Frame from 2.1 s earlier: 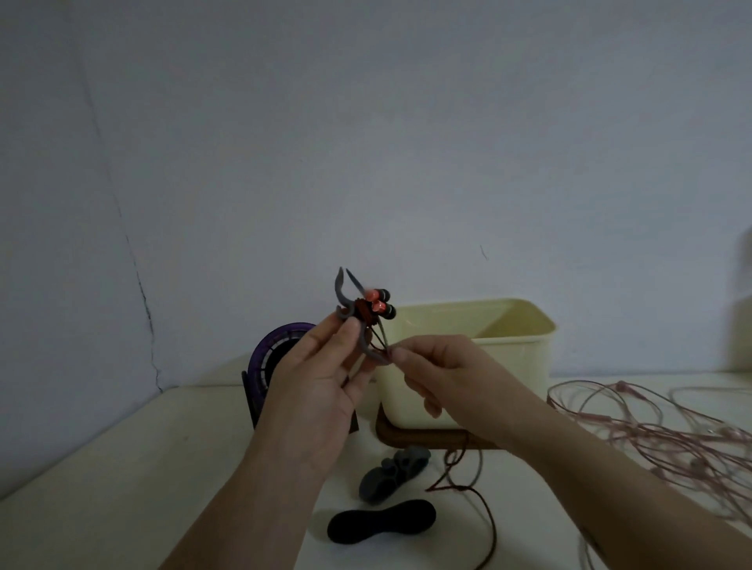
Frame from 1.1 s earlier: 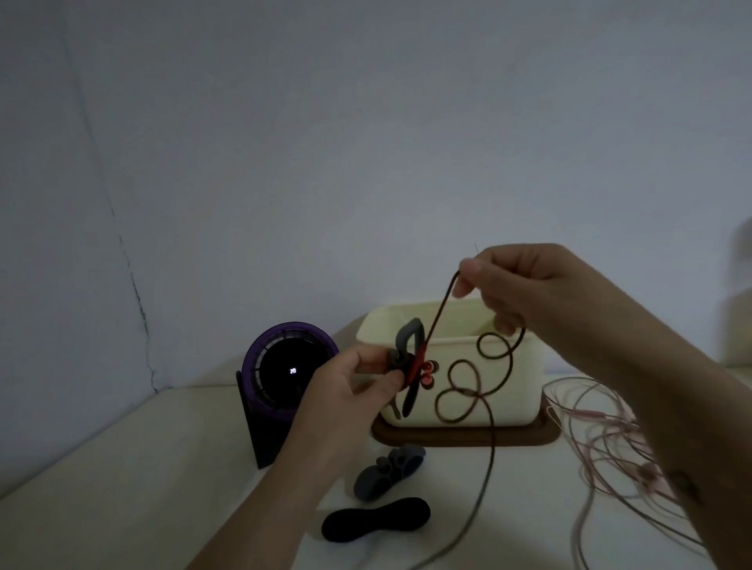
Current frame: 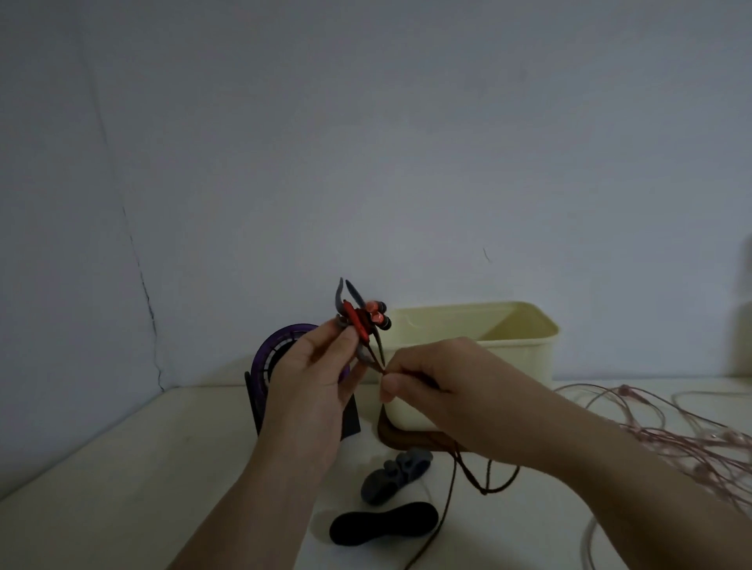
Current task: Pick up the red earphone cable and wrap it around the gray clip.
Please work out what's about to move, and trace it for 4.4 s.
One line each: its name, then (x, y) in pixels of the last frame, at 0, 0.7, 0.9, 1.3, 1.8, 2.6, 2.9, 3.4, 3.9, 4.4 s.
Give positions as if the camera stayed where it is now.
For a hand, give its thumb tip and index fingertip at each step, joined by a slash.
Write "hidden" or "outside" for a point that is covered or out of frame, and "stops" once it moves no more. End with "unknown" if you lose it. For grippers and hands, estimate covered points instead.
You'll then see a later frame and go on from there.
gray cable clip: (356, 322) (425, 363) (426, 377) (393, 313) (328, 313) (248, 297) (264, 302) (267, 106) outside outside
red earphone cable: (367, 324) (435, 365) (436, 378) (401, 311) (337, 311) (261, 297) (272, 302) (281, 111) outside outside
left hand: (350, 330)/(359, 314) (413, 374)/(421, 353) (414, 384)/(423, 362) (386, 324)/(411, 303) (328, 318)/(336, 311) (252, 301)/(253, 290) (265, 308)/(266, 298) (270, 119)/(269, 101) outside outside
right hand: (379, 370)/(379, 402) (467, 278)/(454, 309) (458, 273)/(452, 307) (411, 340)/(405, 374) (380, 363)/(402, 408) (486, 343)/(465, 349) (478, 309)/(478, 342) (443, 210)/(429, 238) (498, 279)/(500, 310) (495, 309)/(466, 285)

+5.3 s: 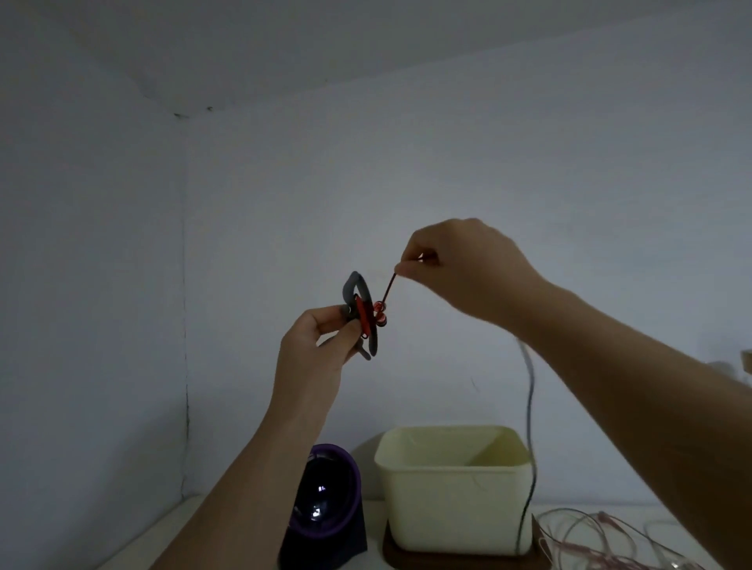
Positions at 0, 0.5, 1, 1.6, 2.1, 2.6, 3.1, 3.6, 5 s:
gray cable clip: (361, 315) (388, 321) (380, 289) (369, 342) (406, 350) (362, 362) (345, 361) (398, 391) (423, 415)
red earphone cable: (369, 315) (396, 321) (388, 287) (375, 343) (414, 351) (368, 363) (349, 357) (406, 391) (429, 416)
left hand: (358, 323)/(355, 311) (376, 328)/(381, 314) (369, 298)/(379, 280) (362, 347)/(365, 336) (393, 363)/(405, 343) (357, 368)/(356, 355) (345, 363)/(353, 358) (393, 392)/(391, 381) (416, 428)/(419, 410)
right hand: (394, 255)/(398, 261) (395, 253)/(398, 255) (393, 265)/(395, 288) (379, 315)/(386, 332) (394, 330)/(413, 350) (388, 365)/(386, 379) (407, 405)/(405, 427) (401, 364)/(420, 388) (423, 345)/(428, 362)

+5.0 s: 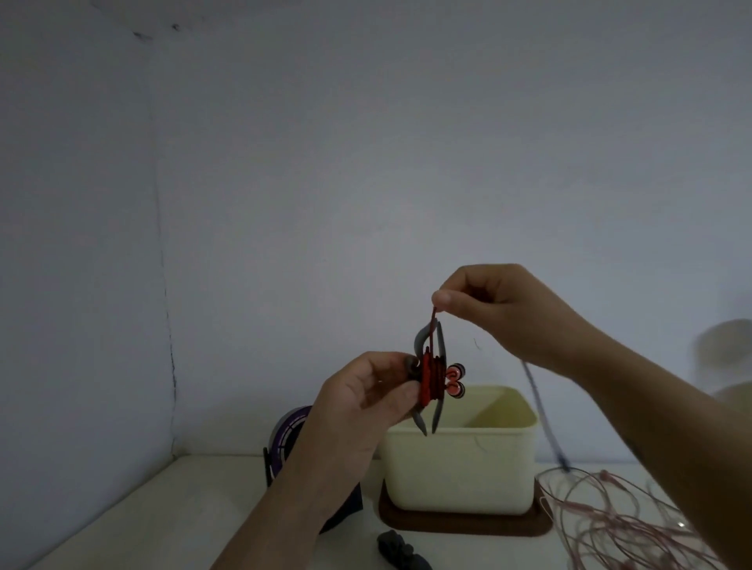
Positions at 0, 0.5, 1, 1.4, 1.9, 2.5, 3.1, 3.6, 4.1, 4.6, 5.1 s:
gray cable clip: (428, 376) (420, 346) (370, 362) (424, 367) (361, 353) (425, 402) (407, 402) (411, 408) (448, 425) (400, 414) (388, 426)
red earphone cable: (436, 377) (430, 345) (376, 361) (431, 368) (368, 352) (433, 404) (412, 406) (415, 414) (445, 439) (388, 414) (380, 433)
left hand: (420, 391)/(423, 370) (410, 363)/(419, 339) (366, 366)/(369, 353) (414, 383)/(420, 357) (357, 360)/(359, 347) (413, 408)/(420, 392) (388, 406)/(397, 401) (393, 406)/(401, 391) (416, 421)/(433, 405) (376, 377)/(392, 376) (382, 389)/(401, 404)
right hand: (430, 294)/(435, 314) (408, 336)/(414, 363) (405, 347)/(395, 366) (427, 314)/(424, 343) (394, 393)/(385, 409) (432, 337)/(432, 349) (445, 354)/(445, 371) (448, 351)/(440, 366) (435, 376)/(433, 392) (401, 387)/(399, 400) (405, 400)/(405, 406)

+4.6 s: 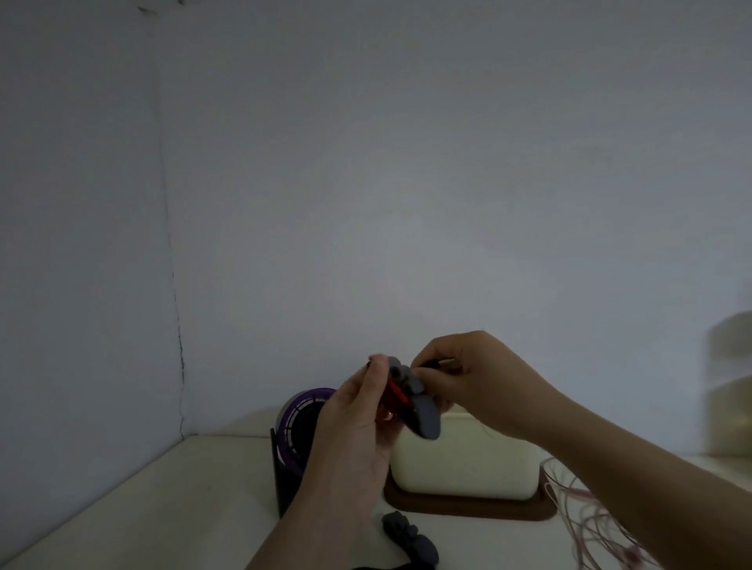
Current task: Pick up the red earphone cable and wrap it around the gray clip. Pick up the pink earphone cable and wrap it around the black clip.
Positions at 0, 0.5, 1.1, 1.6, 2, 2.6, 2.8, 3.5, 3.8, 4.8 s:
gray cable clip: (409, 396) (396, 408) (397, 410) (398, 408) (385, 382) (386, 379) (380, 367) (442, 357) (472, 401) hidden
red earphone cable: (396, 396) (388, 415) (387, 410) (397, 413) (387, 385) (392, 384) (383, 370) (440, 362) (470, 407) hidden
tangled darker pink earphone cable: (593, 525) (593, 525) (593, 525) (593, 525) (593, 525) (593, 525) (593, 525) (593, 525) (593, 525) outside
left hand: (385, 358)/(401, 359) (391, 371)/(410, 386) (384, 364)/(407, 377) (382, 360)/(403, 373) (366, 345)/(386, 340) (370, 350)/(374, 329) (362, 343)/(377, 328) (433, 398)/(419, 371) (443, 455)/(432, 407) outside/(584, 557)
right hand: (409, 369)/(408, 382) (414, 382)/(413, 388) (414, 373)/(417, 374) (404, 381)/(402, 383) (404, 376)/(396, 372) (397, 377)/(389, 370) (401, 395)/(402, 340) (455, 376)/(458, 369) (477, 387)/(483, 382) (682, 567)/(671, 569)

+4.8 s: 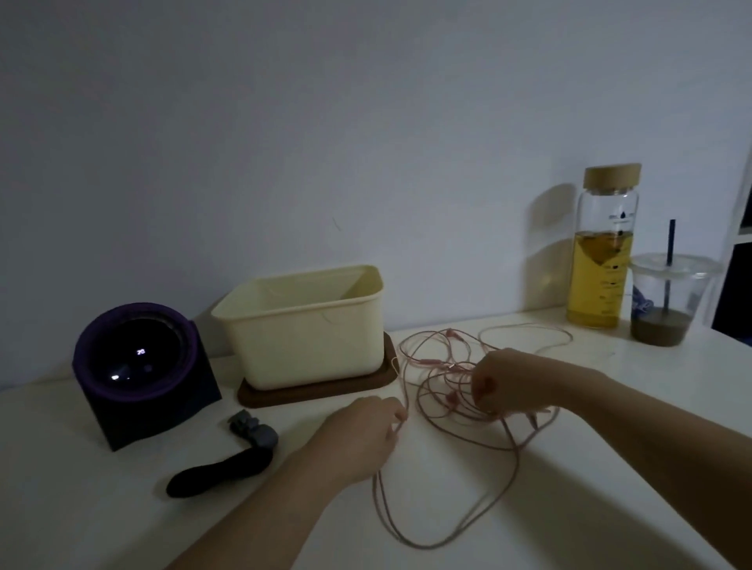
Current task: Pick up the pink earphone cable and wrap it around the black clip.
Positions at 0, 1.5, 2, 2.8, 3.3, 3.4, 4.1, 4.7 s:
tangled darker pink earphone cable: (449, 394) (457, 376) (422, 374) (379, 383) (362, 388) (373, 389) (409, 384) (419, 396)
left hand: (399, 425)/(409, 406) (399, 274)/(414, 267) (354, 172)/(378, 159) (89, 84)/(146, 148) outside outside (245, 200)/(244, 246) (369, 365)/(364, 363)
right hand: (478, 394)/(472, 397) (497, 205)/(509, 219) (350, 232)/(359, 192) (333, 300)/(332, 319) (337, 276)/(342, 293) (363, 235)/(366, 254) outside/(269, 10) (379, 204)/(378, 228)

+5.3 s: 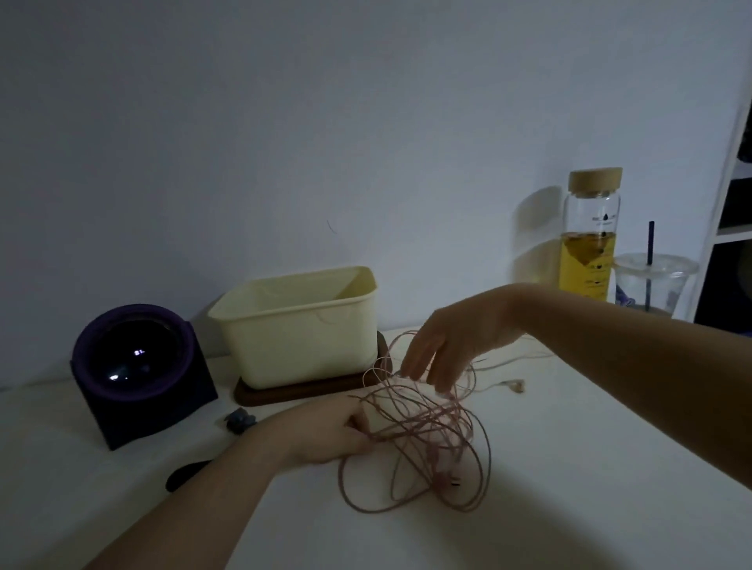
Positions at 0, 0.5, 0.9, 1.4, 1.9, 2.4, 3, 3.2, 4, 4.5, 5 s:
tangled darker pink earphone cable: (421, 433) (366, 387) (345, 370) (380, 376) (415, 407) (415, 407) (415, 407) (415, 407) (470, 369) (441, 373) (441, 373)
pale pink earphone cable: (508, 376) (496, 381) (488, 377) (467, 185) (417, 107) (359, 100) (81, 361) (3, 460) (136, 393) (159, 381) (174, 284)
left hand: (374, 437)/(370, 438) (280, 313)/(287, 315) (243, 276)/(251, 275) (310, 296)/(318, 296) (415, 326)/(395, 285) (360, 163)/(385, 187) (82, 393)/(122, 324) (2, 497)/(85, 375) (154, 312)/(175, 307) (173, 293)/(204, 290) (46, 318)/(66, 279)
right hand: (444, 388)/(404, 379) (460, 397)/(461, 368) (464, 374)/(476, 381) (494, 137)/(496, 145) outside/(433, 1) (435, 7)/(420, 16) (194, 276)/(185, 319) (155, 390)/(154, 414) (395, 394)/(383, 379) (234, 339)/(229, 336) (297, 207)/(297, 208)

